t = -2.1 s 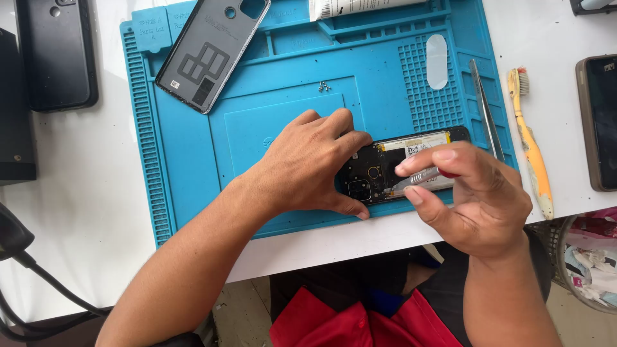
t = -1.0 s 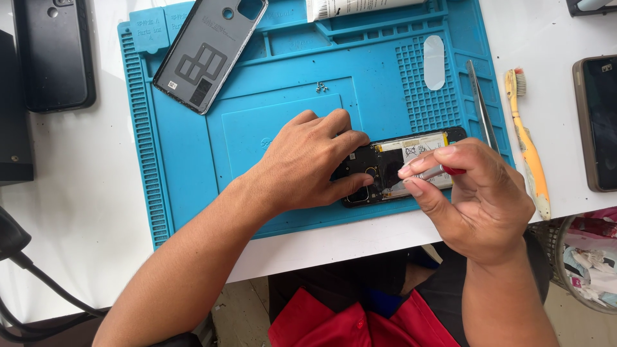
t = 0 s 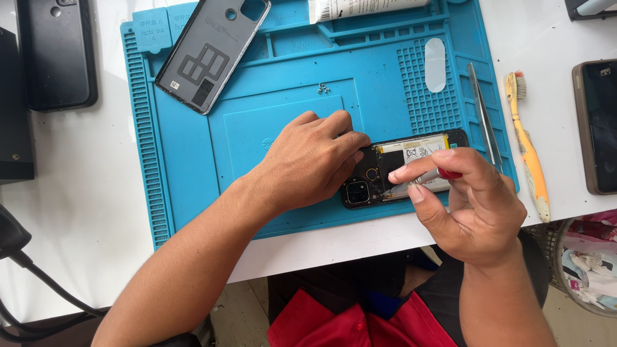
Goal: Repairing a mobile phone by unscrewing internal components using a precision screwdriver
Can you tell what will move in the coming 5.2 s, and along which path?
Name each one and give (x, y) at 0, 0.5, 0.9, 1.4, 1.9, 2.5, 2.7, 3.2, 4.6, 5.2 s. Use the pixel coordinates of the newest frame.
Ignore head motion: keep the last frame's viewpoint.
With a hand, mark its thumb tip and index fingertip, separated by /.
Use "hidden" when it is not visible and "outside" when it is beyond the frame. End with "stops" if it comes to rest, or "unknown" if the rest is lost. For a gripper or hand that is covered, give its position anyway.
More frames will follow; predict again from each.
silver precision screwdriver with red cap: (424, 177) (428, 178) (428, 176) (422, 182) (417, 186) (429, 179) (426, 178) (424, 177) (489, 124) (441, 152)
left hand: (361, 153)/(365, 143) (363, 157)/(365, 144) (384, 193)/(371, 182) (385, 188)/(370, 190) (386, 195)/(372, 187) (381, 197)/(370, 189) (380, 195)/(373, 188) (381, 192)/(367, 192) (378, 176)/(370, 194) (318, 104)/(315, 108)
right hand: (415, 188)/(438, 156) (412, 186)/(440, 161) (406, 189)/(442, 159) (401, 194)/(434, 164) (408, 195)/(418, 168) (416, 183)/(436, 158) (405, 191)/(438, 157) (408, 190)/(431, 159) (488, 125)/(547, 81) (433, 160)/(477, 115)

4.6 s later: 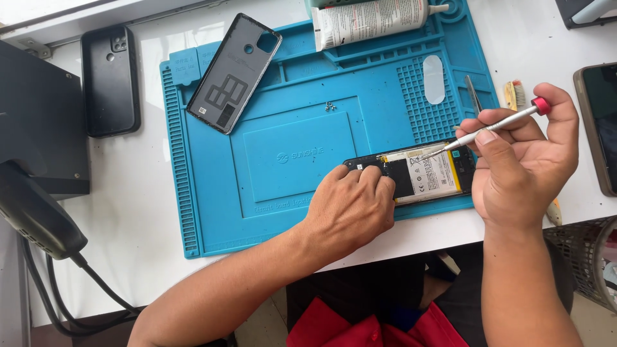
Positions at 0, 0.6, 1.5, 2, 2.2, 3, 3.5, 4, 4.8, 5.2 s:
silver precision screwdriver with red cap: (484, 131) (435, 159) (414, 176) (410, 174) (415, 171) (418, 170) (420, 169) (426, 166) (419, 170) (421, 173)
left hand: (383, 185)/(376, 201) (325, 121)/(321, 125) (329, 108)/(327, 98) (338, 118)/(341, 110) (357, 135)/(358, 129) (370, 164)/(368, 164) (372, 172)/(370, 173) (374, 186)/(376, 180) (378, 185)/(372, 184) (382, 185)/(374, 182)
right hand: (482, 133)/(535, 90) (429, 167)/(464, 124) (402, 182)/(428, 156) (401, 180)/(422, 154) (406, 179)/(430, 148) (404, 179)/(435, 150) (404, 179)/(438, 150) (411, 178)/(443, 148) (411, 181)/(434, 148) (404, 183)/(440, 159)

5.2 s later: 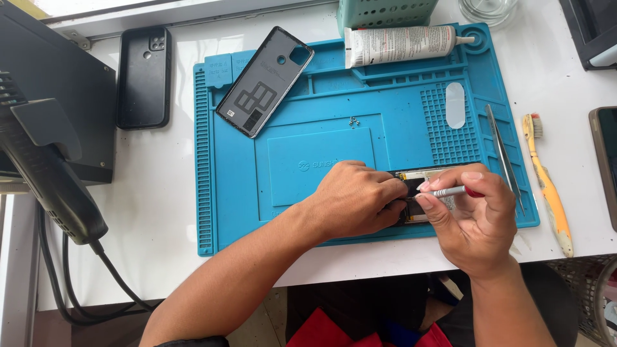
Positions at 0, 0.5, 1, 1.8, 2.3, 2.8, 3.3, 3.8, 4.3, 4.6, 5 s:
silver precision screwdriver with red cap: (444, 193) (443, 193) (444, 190) (447, 188) (449, 189) (453, 188) (454, 192) (464, 179) (452, 185) (438, 184) (439, 180)
left hand: (399, 201)/(392, 198) (400, 202)/(395, 200) (398, 200)/(394, 198) (400, 203)/(395, 198) (392, 199)/(398, 198) (392, 199)/(398, 197) (398, 203)/(400, 197) (377, 170)/(380, 171) (368, 142)/(362, 145) (355, 121)/(357, 120) (355, 122)/(358, 121)
right hand: (425, 201)/(466, 181) (424, 201)/(467, 179) (424, 202)/(470, 174) (431, 198)/(470, 169) (433, 197)/(475, 169) (436, 196)/(485, 164) (442, 198)/(491, 167) (448, 186)/(510, 155) (438, 191)/(485, 162) (420, 188)/(459, 167) (421, 187)/(458, 158)

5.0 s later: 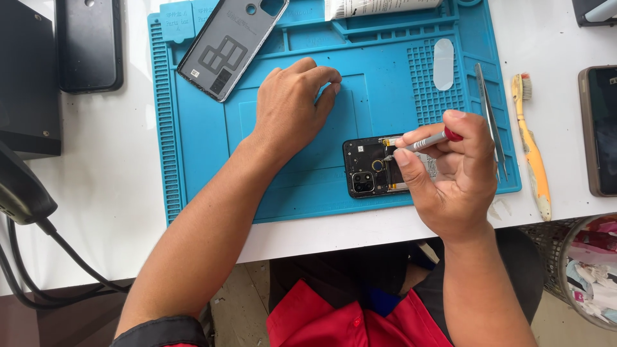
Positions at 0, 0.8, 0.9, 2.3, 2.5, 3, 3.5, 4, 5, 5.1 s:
left hand: (335, 83)/(338, 82) (371, 144)/(353, 148) (367, 140)/(350, 147) (371, 148)/(353, 153) (372, 151)/(356, 156) (373, 155)/(360, 156) stops
right hand: (404, 153)/(444, 119) (409, 148)/(455, 113) (420, 143)/(466, 114) (416, 157)/(452, 122) (409, 158)/(457, 127) (412, 160)/(461, 118) (412, 157)/(453, 125) (410, 156)/(456, 128) (411, 156)/(463, 123) (413, 158)/(465, 123)

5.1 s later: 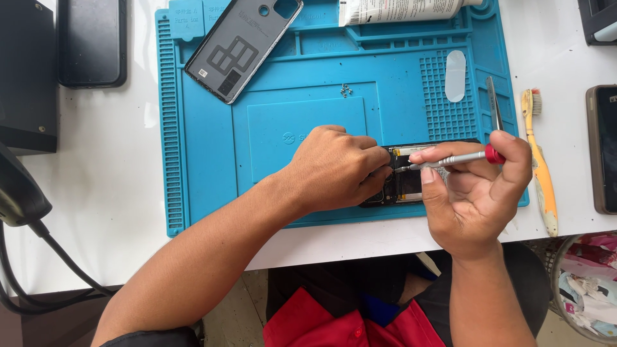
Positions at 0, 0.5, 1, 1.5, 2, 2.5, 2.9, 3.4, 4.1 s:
silver precision screwdriver with red cap: (448, 161) (449, 165) (462, 162) (485, 147) (471, 142) (455, 143) (439, 151) (429, 144) (441, 137)
left hand: (386, 166)/(368, 168) (386, 169)/(371, 169) (391, 166)/(374, 172) (391, 160)/(378, 167) (386, 150)/(377, 156) (341, 107)/(340, 104) (339, 95)/(339, 78) (339, 93)/(343, 70) (372, 130)/(375, 108)
right hand: (429, 170)/(489, 138) (429, 172)/(491, 143) (441, 166)/(516, 142) (463, 147)/(562, 124) (447, 141)/(528, 119) (437, 141)/(505, 121) (421, 155)/(476, 138) (417, 148)/(451, 125) (422, 138)/(471, 115)

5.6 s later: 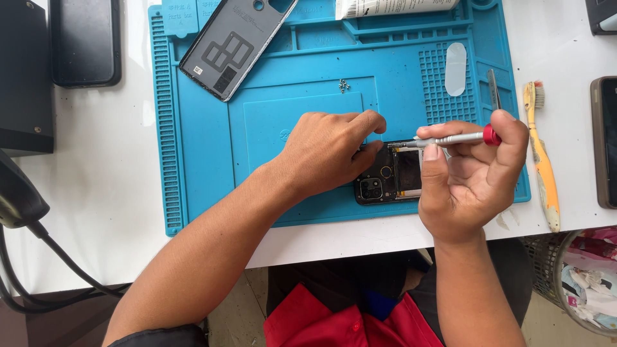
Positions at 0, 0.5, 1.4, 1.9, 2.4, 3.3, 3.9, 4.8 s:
silver precision screwdriver with red cap: (448, 141) (452, 138) (447, 138) (463, 139) (472, 140) (475, 139) (455, 140) (442, 141)
left hand: (377, 142)/(376, 130) (377, 144)/(376, 133) (376, 144)/(375, 135) (383, 143)/(375, 151) (377, 141)/(371, 141) stops
right hand: (436, 146)/(496, 114) (435, 145)/(504, 109) (429, 146)/(492, 112) (457, 143)/(533, 118) (468, 144)/(546, 119) (470, 141)/(548, 117) (451, 146)/(512, 112) (412, 145)/(484, 121)

